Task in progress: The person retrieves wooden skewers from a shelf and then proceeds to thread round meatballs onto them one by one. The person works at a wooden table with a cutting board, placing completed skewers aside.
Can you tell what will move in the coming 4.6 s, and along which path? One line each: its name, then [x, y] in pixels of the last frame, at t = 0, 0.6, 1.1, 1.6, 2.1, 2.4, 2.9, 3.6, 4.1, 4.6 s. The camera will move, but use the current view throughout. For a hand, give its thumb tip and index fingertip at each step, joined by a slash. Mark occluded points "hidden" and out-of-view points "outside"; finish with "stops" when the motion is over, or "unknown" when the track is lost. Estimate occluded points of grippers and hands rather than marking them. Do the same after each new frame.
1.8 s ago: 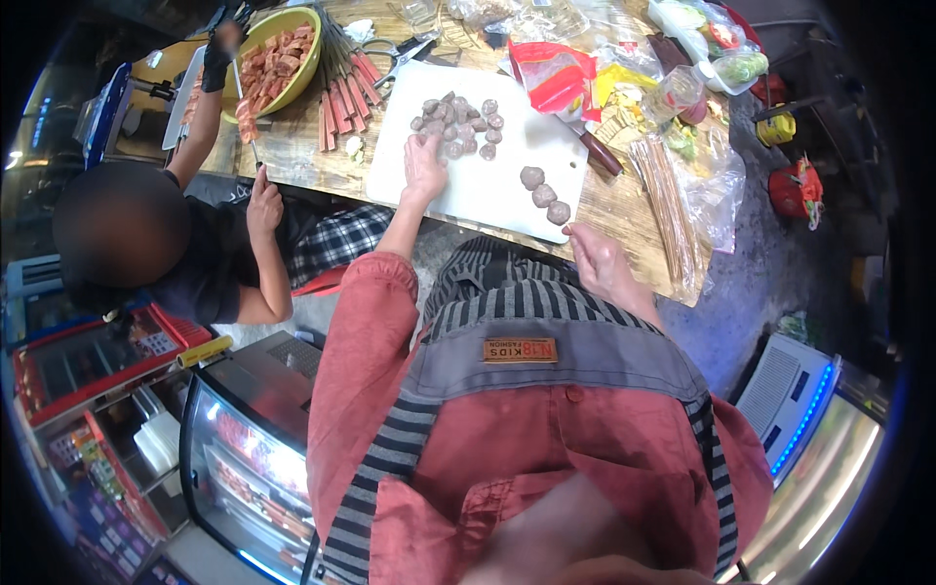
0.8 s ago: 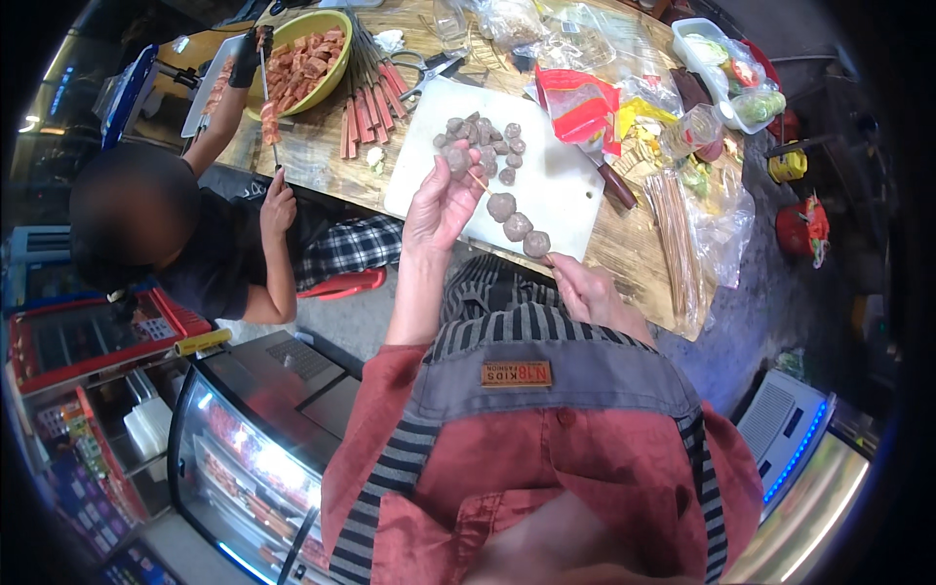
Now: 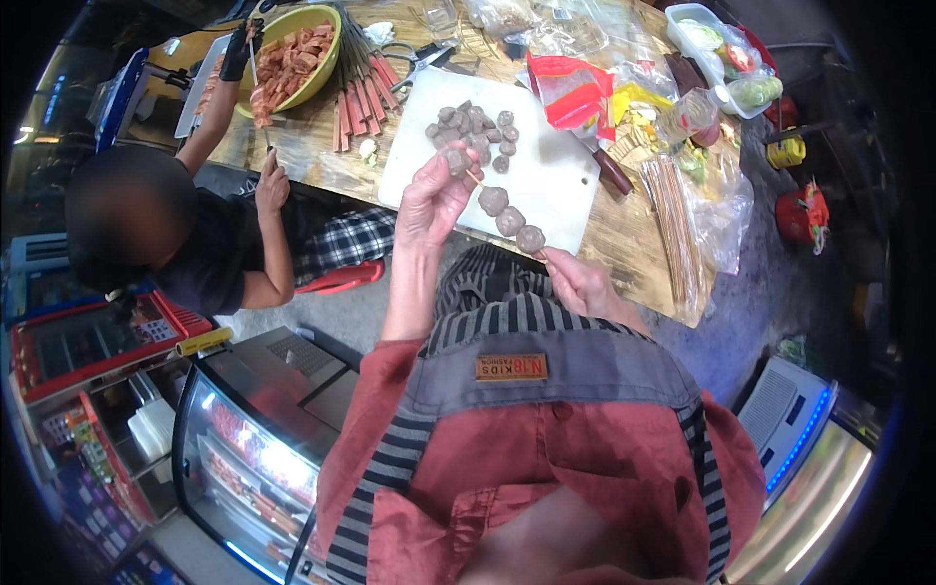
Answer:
wooden skewer with meatballs: [510, 221] [512, 229] [516, 238] [513, 201] [547, 194] [555, 190] stops
round gray meatball: [455, 159] [465, 176] [478, 192] [479, 167] [529, 164] [542, 163] stops
left hand: [438, 161]/[460, 144] [450, 179]/[472, 160] [470, 195]/[490, 176] [467, 168]/[496, 159] [499, 181]/[509, 186] [481, 199]/[489, 196] [474, 207]/[481, 203] [488, 222]/[493, 218] [438, 219]/[445, 215] [468, 208]/[472, 204]
right hand: [557, 265]/[540, 252] [556, 275]/[539, 258] [559, 286]/[540, 267] [555, 245]/[560, 244] [571, 239]/[572, 244] [620, 243]/[618, 246] [689, 312]/[688, 311] [690, 284]/[694, 284] [704, 312]/[705, 312] [696, 419]/[693, 424]

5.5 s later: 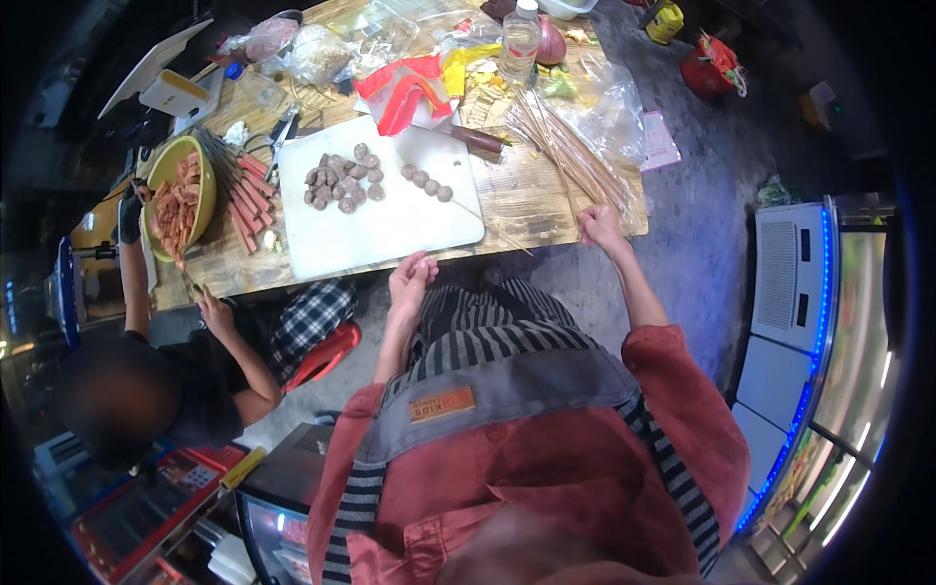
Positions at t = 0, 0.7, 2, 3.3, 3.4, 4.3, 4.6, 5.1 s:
thin wooden skewer: [566, 187] [552, 183] [494, 123] [430, 205] [426, 208] [389, 220] [381, 218] [380, 212]
round gray meatball: hidden hidden hidden [387, 188] [373, 187] [353, 198] [340, 196] [335, 183]
left hand: [424, 259]/[425, 251] [482, 234]/[485, 207] [401, 211]/[395, 193] [385, 178]/[390, 172] [364, 191]/[375, 176] [357, 212]/[350, 186] [319, 197]/[345, 179] [299, 182]/[345, 172]
right hand: [581, 213]/[581, 225] [578, 224]/[578, 227] [524, 133]/[512, 135] [475, 232]/[459, 217] [462, 234]/[448, 220] [444, 249]/[414, 222] [432, 245]/[404, 222] [430, 243]/[403, 220]

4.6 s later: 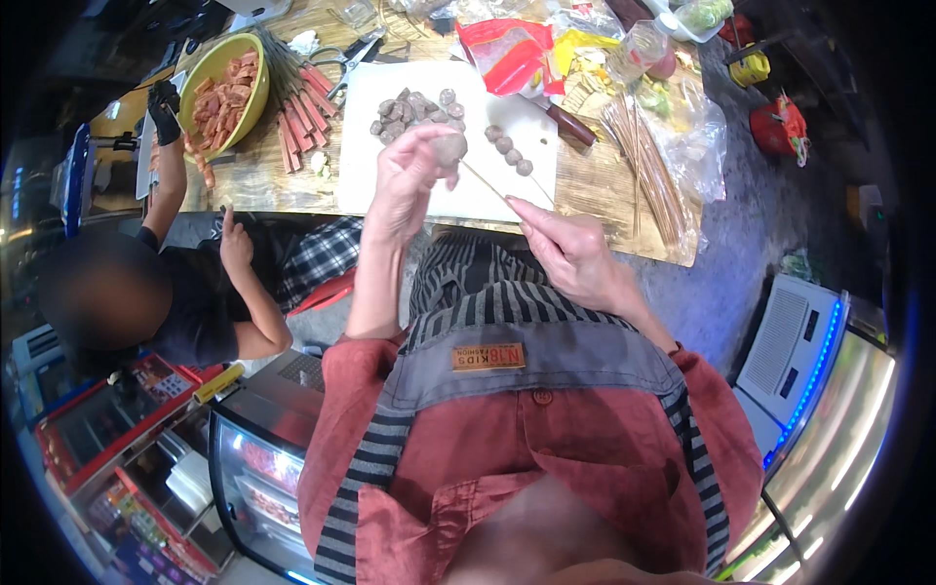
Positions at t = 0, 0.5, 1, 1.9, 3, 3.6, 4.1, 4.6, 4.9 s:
thin wooden skewer: [487, 184] [489, 178] [483, 180] [493, 204] [534, 185] [526, 184] [505, 188] [501, 194] [500, 196]
round gray meatball: [449, 146] [441, 129] [442, 138] [470, 164] [546, 197] [542, 203] [533, 221] [532, 226] [531, 231]
round gray meatball: hidden hidden hidden hidden [454, 124] [459, 111] [455, 140] [447, 145] [446, 154]
left hand: [429, 141]/[456, 129] [396, 115]/[459, 122] [397, 123]/[470, 131] [440, 144]/[491, 164] [530, 175]/[565, 195] [461, 129]/[466, 120] [458, 152]/[467, 125] [461, 162]/[458, 131] [463, 172]/[462, 139]
right hand: [533, 229]/[513, 197] [531, 227]/[514, 195] [527, 235]/[510, 198] [528, 243]/[516, 212] [562, 236]/[548, 230] [564, 240]/[555, 239] [560, 260]/[551, 247] [562, 265]/[554, 252] [562, 268]/[552, 254]

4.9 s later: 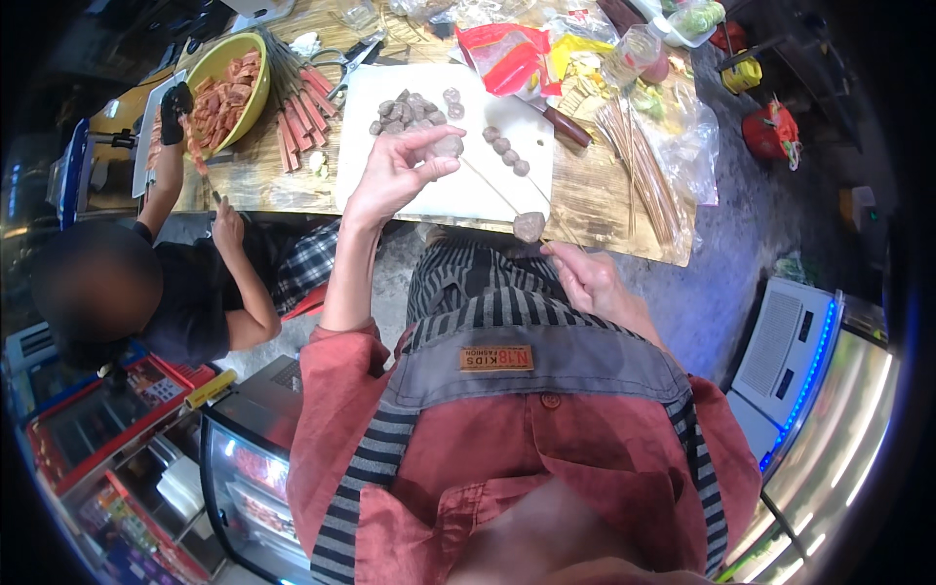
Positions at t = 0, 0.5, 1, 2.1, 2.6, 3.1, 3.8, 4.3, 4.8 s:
thin wooden skewer: [499, 193] [499, 175] [501, 186] [539, 180] [513, 188] [483, 188] [473, 203] [473, 208] [476, 199]
round gray meatball: [529, 227] [526, 212] [527, 222] [553, 205] [535, 222] [515, 227] [503, 242] [501, 245] [503, 232]
round gray meatball: [448, 146] [453, 126] [463, 133] [539, 183] [522, 200] [494, 206] [479, 221] [473, 226] [473, 211]
round gray meatball: hidden hidden hidden [407, 134] [434, 141] [435, 141] [436, 160] [437, 174] [463, 183]
left hand: [462, 168]/[462, 136] [423, 107]/[480, 104] [465, 117]/[485, 132] [426, 158]/[426, 138] [421, 135]/[434, 133] [410, 136]/[441, 125] [413, 160]/[440, 143] [417, 175]/[447, 155] [447, 186]/[475, 166]
right hand: [560, 264]/[550, 250] [551, 250]/[541, 238] [552, 261]/[541, 248] [573, 238]/[568, 235] [555, 255]/[549, 251] [543, 261]/[533, 253] [527, 272]/[515, 266] [523, 275]/[511, 269] [525, 264]/[512, 257]

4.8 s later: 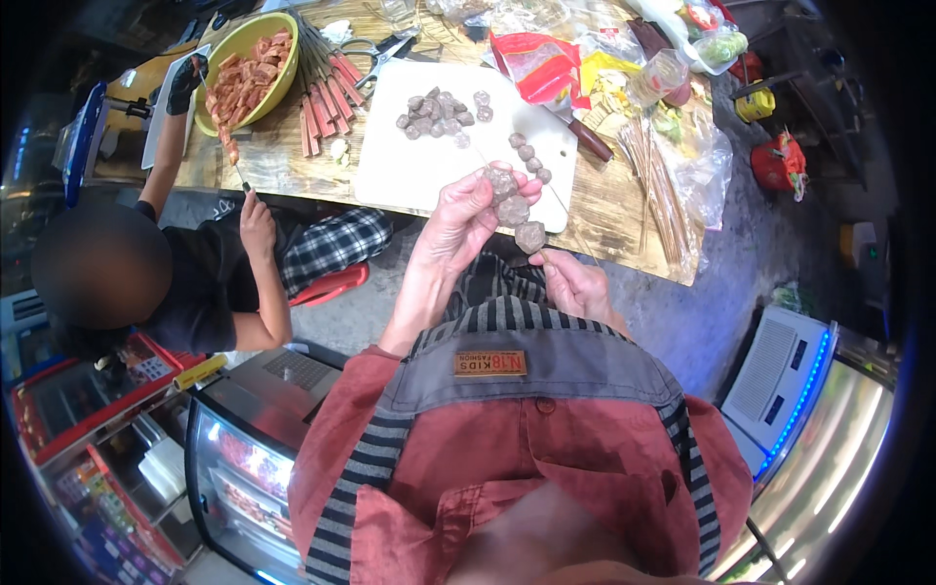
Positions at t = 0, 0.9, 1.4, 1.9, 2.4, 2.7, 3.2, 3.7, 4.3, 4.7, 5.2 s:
thin wooden skewer: [506, 200] [541, 199] [511, 197] [511, 202] [511, 200] [511, 196] [512, 199] [511, 199] [522, 174] [509, 170] [502, 163]
round gray meatball: [529, 235] [559, 232] [537, 229] [539, 236] [540, 235] [538, 232] [539, 237] [537, 237] [544, 217] [527, 211] [526, 207]
round gray meatball: [512, 211] [547, 211] [520, 208] [521, 216] [521, 214] [522, 210] [522, 214] [520, 212] [527, 190] [519, 185] [508, 179]
round gray meatball: [499, 183] [536, 190] [504, 187] [503, 193] [503, 190] [505, 186] [504, 187] [502, 186] [513, 157] [497, 144] [491, 146]
round gray meatball: [462, 140] [455, 145] [465, 144] [464, 147] [463, 143] [466, 134] [475, 140] [484, 150] [492, 124] [478, 108] [467, 113]
left hand: [484, 184]/[511, 168] [462, 151]/[463, 142] [451, 139]/[461, 130] [457, 145]/[459, 128] [427, 123]/[469, 126] [437, 119]/[492, 121] [450, 123]/[496, 136] [464, 132]/[503, 149] [421, 127]/[493, 102] [477, 136]/[523, 176] [435, 118]/[505, 136]
right hand: [548, 268]/[536, 260] [573, 263]/[566, 260] [561, 261]/[553, 255] [562, 265]/[553, 259] [560, 264]/[553, 259] [560, 263]/[551, 257] [561, 266]/[550, 254] [557, 265]/[547, 251] [559, 248]/[550, 241] [542, 232]/[532, 233] [540, 230]/[531, 229]

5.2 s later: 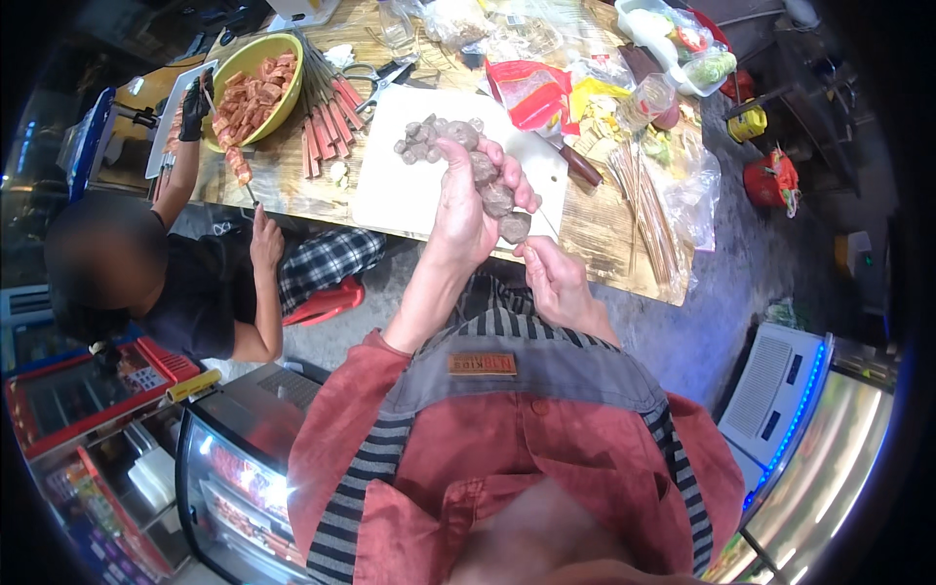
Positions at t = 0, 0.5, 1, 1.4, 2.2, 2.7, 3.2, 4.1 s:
thin wooden skewer: [490, 184] [488, 188] [487, 197] [492, 186] [524, 188] stops
round gray meatball: [513, 227] [512, 226] [510, 237] [515, 219] [534, 198] stops
round gray meatball: [496, 200] [496, 203] [494, 212] [498, 199] [524, 187] stops
round gray meatball: [480, 168] [480, 175] [478, 186] [481, 176] [516, 176] stops
round gray meatball: [459, 137] [457, 141] [460, 153] [465, 152] [508, 165] stops
thin wooden skewer: hidden hidden hidden hidden hidden hidden [642, 171] [533, 223]
left hand: [428, 142]/[494, 159] [413, 123]/[480, 124] [430, 131]/[477, 147] [437, 134]/[485, 137] [435, 209]/[446, 208] [445, 207]/[449, 203] [445, 161]/[455, 147] [452, 155]/[456, 134]
right hand: [527, 249]/[519, 249] [528, 249]/[519, 250] [525, 261]/[516, 262] [528, 244]/[525, 242] [586, 224]/[589, 232] [633, 218]/[634, 220] [644, 189]/[644, 201] [581, 283]/[571, 247]

